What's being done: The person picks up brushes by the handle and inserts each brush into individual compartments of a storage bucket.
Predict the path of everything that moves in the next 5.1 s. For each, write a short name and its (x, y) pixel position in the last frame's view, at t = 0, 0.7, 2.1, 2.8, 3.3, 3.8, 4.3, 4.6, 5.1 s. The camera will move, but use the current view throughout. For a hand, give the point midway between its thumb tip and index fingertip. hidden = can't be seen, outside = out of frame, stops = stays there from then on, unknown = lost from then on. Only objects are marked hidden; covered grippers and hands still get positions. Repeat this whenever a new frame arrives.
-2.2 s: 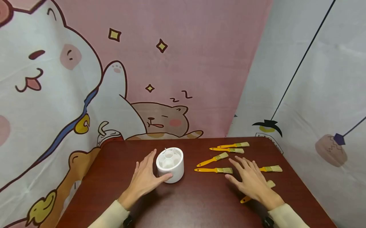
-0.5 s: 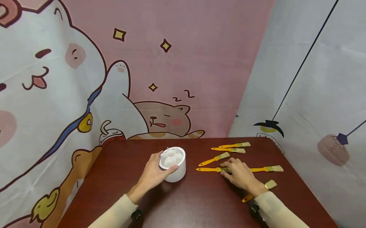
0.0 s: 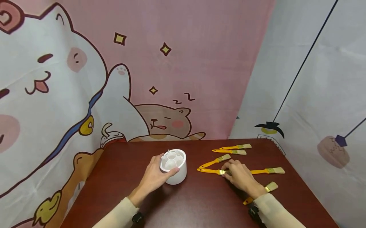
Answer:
yellow-handled paintbrush: (216, 172) (216, 173) (207, 156) (194, 149) (184, 152) (180, 160) (177, 166) (177, 166) (173, 166)
right hand: (226, 174) (226, 174) (213, 155) (200, 149) (190, 151) (183, 157) (183, 163) (183, 164) (196, 166)

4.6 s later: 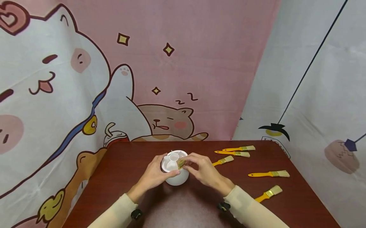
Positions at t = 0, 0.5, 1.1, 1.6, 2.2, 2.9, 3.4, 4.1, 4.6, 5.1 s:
yellow-handled paintbrush: (179, 168) (170, 169) stops
yellow-handled paintbrush: (265, 196) (265, 196) (265, 196) (265, 196) (265, 197) (265, 195) (265, 194) (261, 190) (252, 182) (241, 177)
right hand: (185, 165) (198, 167) (229, 172) (260, 178) (273, 193) (266, 187) (262, 188) (258, 185) (250, 179) (240, 175)

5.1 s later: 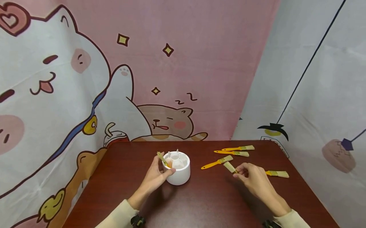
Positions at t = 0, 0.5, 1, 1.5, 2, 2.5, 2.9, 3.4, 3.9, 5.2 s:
yellow-handled paintbrush: (240, 175) (227, 171) (217, 167) (213, 166) (210, 165) (205, 163) (202, 161) (197, 160) (192, 159) (185, 157)
right hand: (239, 174) (227, 170) (218, 167) (213, 166) (209, 165) (205, 163) (201, 162) (196, 160) (192, 160) (184, 157)

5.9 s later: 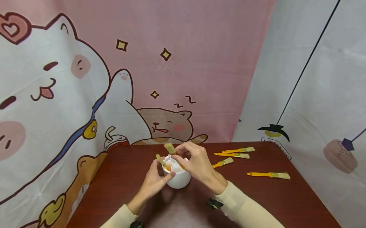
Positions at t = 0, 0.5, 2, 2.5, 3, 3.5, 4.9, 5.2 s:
yellow-handled paintbrush: (177, 158) (173, 157) (175, 164) (175, 167) (176, 168) (176, 169) (176, 170) (169, 170)
right hand: (178, 156) (175, 154) (177, 161) (179, 165) (180, 167) (180, 168) (184, 169) (190, 168)

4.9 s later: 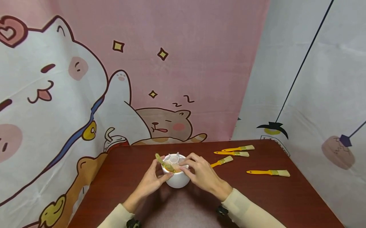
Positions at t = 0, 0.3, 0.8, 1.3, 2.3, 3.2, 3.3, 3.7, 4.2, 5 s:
yellow-handled paintbrush: (174, 170) (164, 169) stops
right hand: (183, 168) (189, 167) (199, 165) (210, 159) (222, 158) (223, 161) (223, 161) (222, 162) (223, 163) (225, 165)

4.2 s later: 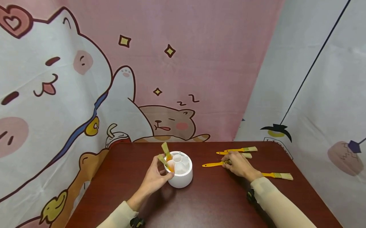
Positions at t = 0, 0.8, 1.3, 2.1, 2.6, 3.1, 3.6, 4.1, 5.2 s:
yellow-handled paintbrush: (220, 163) (222, 165) (222, 166) (221, 165) (220, 163) (219, 162) (217, 161) (215, 161) (212, 159)
right hand: (226, 164) (228, 166) (228, 167) (227, 166) (226, 165) (225, 163) (223, 162) (221, 161) (216, 160)

